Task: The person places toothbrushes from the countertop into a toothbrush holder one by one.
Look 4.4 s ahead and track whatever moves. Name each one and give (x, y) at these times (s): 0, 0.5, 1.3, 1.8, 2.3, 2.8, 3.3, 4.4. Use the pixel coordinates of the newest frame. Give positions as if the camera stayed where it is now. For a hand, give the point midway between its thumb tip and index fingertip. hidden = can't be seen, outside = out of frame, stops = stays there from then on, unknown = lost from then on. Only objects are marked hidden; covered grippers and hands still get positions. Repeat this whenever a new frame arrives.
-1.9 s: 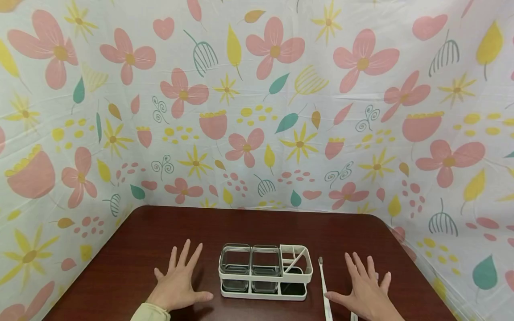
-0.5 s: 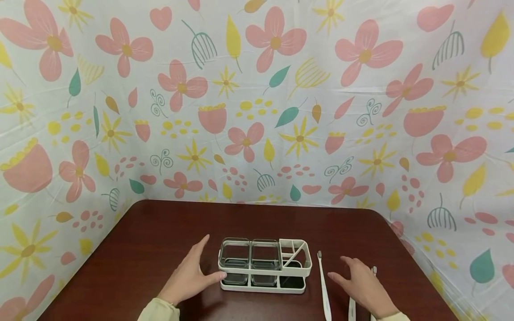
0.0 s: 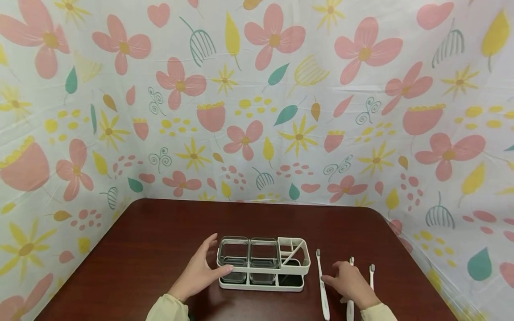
white toothbrush: (322, 284) (322, 284) (321, 284) (321, 283) (322, 277) (325, 260) (329, 235) (309, 212)
right hand: (336, 273) (330, 274) (330, 270) (330, 270) (332, 266) (333, 246) (339, 222) (322, 204)

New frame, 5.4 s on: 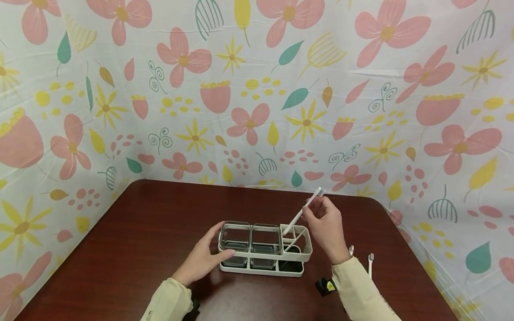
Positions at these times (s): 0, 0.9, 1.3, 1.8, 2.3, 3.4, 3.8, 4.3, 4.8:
white toothbrush: (301, 212) (292, 224) (290, 228) stops
right hand: (313, 205) (305, 216) (303, 220) (301, 223) (301, 223) (303, 222) (305, 219) (315, 212) (340, 218)

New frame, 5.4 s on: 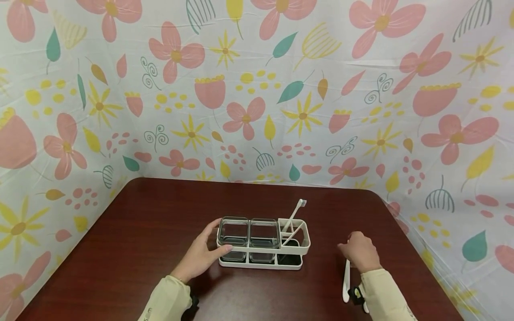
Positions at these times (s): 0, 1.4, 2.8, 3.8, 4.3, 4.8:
white toothbrush: (347, 270) (348, 269) (341, 248) (333, 232) (330, 227) (329, 217)
right hand: (352, 244) (356, 257) (350, 231) (344, 216) (342, 210) (345, 203)

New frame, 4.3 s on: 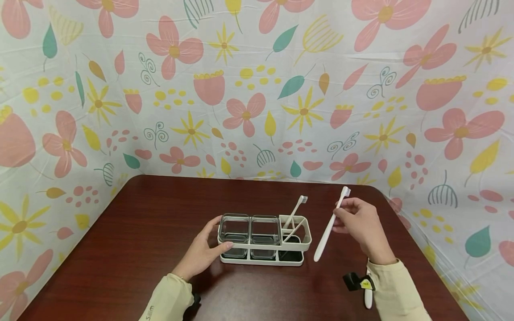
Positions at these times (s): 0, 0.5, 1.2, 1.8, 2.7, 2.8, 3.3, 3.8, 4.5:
white toothbrush: (331, 224) (330, 214) (322, 203) (314, 205) (299, 213) (298, 214) (292, 219) stops
right hand: (344, 207) (347, 200) (339, 195) (328, 199) (312, 208) (311, 209) (306, 213) (303, 216) (302, 218)

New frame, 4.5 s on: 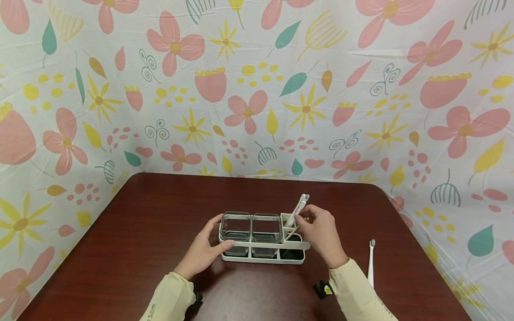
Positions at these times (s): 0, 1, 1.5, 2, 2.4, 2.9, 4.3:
right hand: (304, 217) (306, 215) (323, 205) (343, 202) (357, 211) (370, 229) (378, 256)

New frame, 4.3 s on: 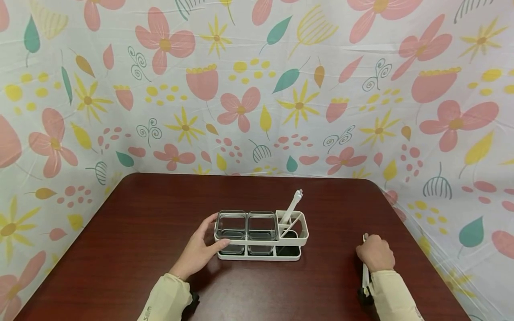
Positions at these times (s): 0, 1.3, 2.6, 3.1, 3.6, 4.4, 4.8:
white toothbrush: (365, 266) (363, 263) (343, 235) (337, 225) (332, 216) (325, 206) (322, 201)
right hand: (373, 250) (371, 251) (353, 218) (349, 208) (345, 200) (340, 193) (339, 190)

